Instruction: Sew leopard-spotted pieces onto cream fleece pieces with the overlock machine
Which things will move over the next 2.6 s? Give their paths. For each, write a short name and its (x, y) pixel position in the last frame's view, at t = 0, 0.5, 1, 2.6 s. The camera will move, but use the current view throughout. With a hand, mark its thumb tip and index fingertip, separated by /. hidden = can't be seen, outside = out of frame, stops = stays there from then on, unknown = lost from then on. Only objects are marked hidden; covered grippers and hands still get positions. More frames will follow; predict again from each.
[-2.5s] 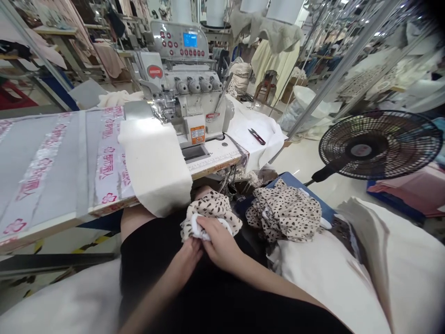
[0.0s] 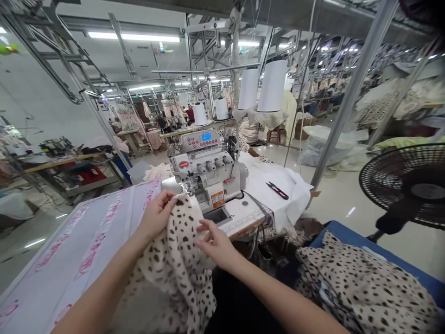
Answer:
leopard-spotted fabric piece with ears: (179, 260) (185, 243) (183, 245) (189, 236)
left hand: (176, 199)/(176, 201) (185, 199)/(183, 204) (186, 201)/(184, 206) (193, 206)/(194, 196)
right hand: (197, 247)/(198, 231) (200, 251)/(206, 252) (196, 259)/(203, 266) (203, 243)/(213, 247)

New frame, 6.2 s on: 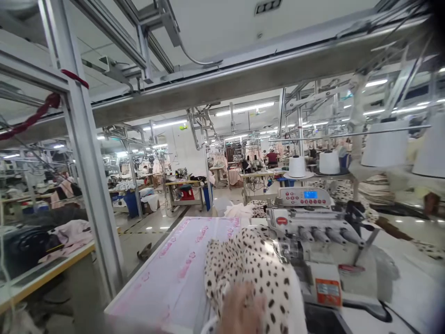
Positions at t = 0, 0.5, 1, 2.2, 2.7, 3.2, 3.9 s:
leopard-spotted fabric piece with ears: (247, 269) (245, 271) (242, 273) (251, 321) (257, 327) (263, 329) (267, 333)
cream fleece piece: (296, 306) (292, 326) outside outside outside outside outside

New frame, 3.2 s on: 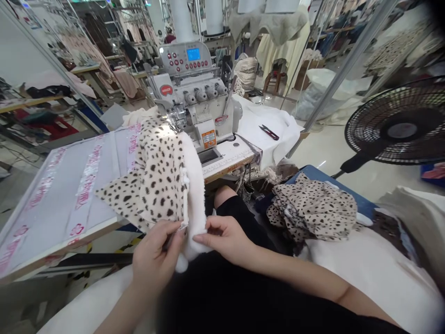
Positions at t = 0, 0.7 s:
cream fleece piece: (195, 195) (197, 183)
right hand: (194, 240)/(206, 242) (195, 228)/(206, 236)

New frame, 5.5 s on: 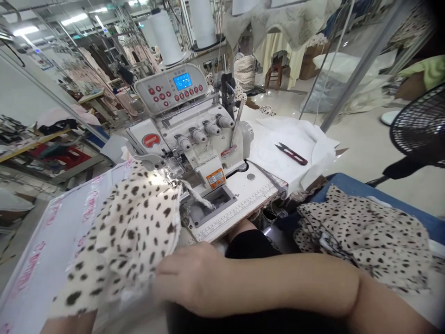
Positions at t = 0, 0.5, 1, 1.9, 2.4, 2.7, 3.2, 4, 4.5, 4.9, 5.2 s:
leopard-spotted fabric piece with ears: (129, 237) (134, 240) (152, 224) (161, 218) (162, 218) (161, 222) (154, 206) (150, 200) (139, 193) stops
cream fleece piece: (139, 311) (148, 310) (140, 315) (182, 273) (192, 271) (194, 269) (192, 263) (190, 251) (189, 235) (193, 242) (193, 242)
right hand: (167, 282)/(165, 288) (191, 284)/(190, 289) (175, 286)/(180, 296) (194, 257)/(192, 259) (190, 256)/(192, 261) (197, 249)/(198, 257) (187, 241)/(190, 246) (193, 222)/(183, 231) (184, 211)/(191, 201) (184, 224)/(188, 226) (185, 225)/(194, 229)

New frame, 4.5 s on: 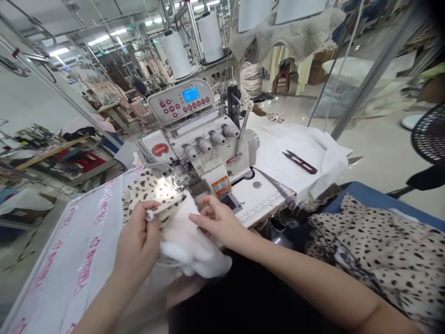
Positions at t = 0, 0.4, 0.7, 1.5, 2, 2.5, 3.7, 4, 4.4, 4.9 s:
leopard-spotted fabric piece with ears: (147, 199) (147, 204) (147, 201) (153, 204) (153, 204) (151, 208) (158, 231) (161, 228) (162, 227) (167, 221)
cream fleece piece: (193, 243) (198, 251) (198, 250) (201, 259) (197, 257) (196, 256) (196, 225) (195, 223) (218, 272) (217, 265)
left hand: (159, 215)/(160, 210) (178, 210)/(175, 200) (167, 216)/(176, 207) (177, 216)/(182, 207) (175, 208)/(182, 201) (169, 226)/(160, 212) (186, 289)/(187, 281) (183, 289)/(193, 287) (182, 293)/(203, 289) (182, 217)/(188, 209)
right hand: (190, 219)/(196, 209) (189, 232)/(192, 233) (190, 233)/(198, 237) (199, 219)/(193, 226) (200, 209)/(192, 216) (199, 212)/(197, 204) (198, 257)/(200, 243) (199, 220)/(197, 241) (188, 241)/(209, 249) (193, 239)/(210, 247)

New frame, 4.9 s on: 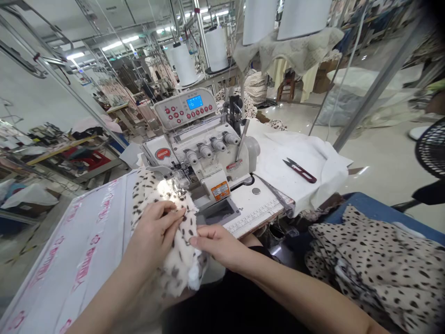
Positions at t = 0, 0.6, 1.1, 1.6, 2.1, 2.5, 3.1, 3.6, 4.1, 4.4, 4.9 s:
leopard-spotted fabric piece with ears: (165, 223) (162, 218) (157, 214) (160, 212) (155, 205) (151, 201) (157, 203) (149, 203) stops
cream fleece piece: (211, 269) (206, 267) (196, 269) (195, 269) (197, 262) (195, 255) (196, 258) (193, 256) (195, 256) (195, 256) (197, 252)
left hand: (180, 220)/(187, 212) (180, 249)/(173, 231) (167, 247)/(159, 235) (185, 247)/(194, 235) (183, 226)/(190, 219) (176, 221)/(174, 208) (180, 230)/(187, 214) (178, 218)/(188, 210) (185, 217)/(187, 211) (189, 216)/(191, 209) (179, 217)/(184, 203)
right hand: (189, 241)/(206, 251) (191, 223)/(191, 234) (179, 245)/(180, 244) (192, 248)/(194, 223) (190, 234)/(195, 238) (188, 242)/(193, 242) (190, 243)/(194, 247) (192, 233)/(201, 243) (191, 229)/(201, 240) (192, 233)/(204, 242) (190, 221)/(194, 231)

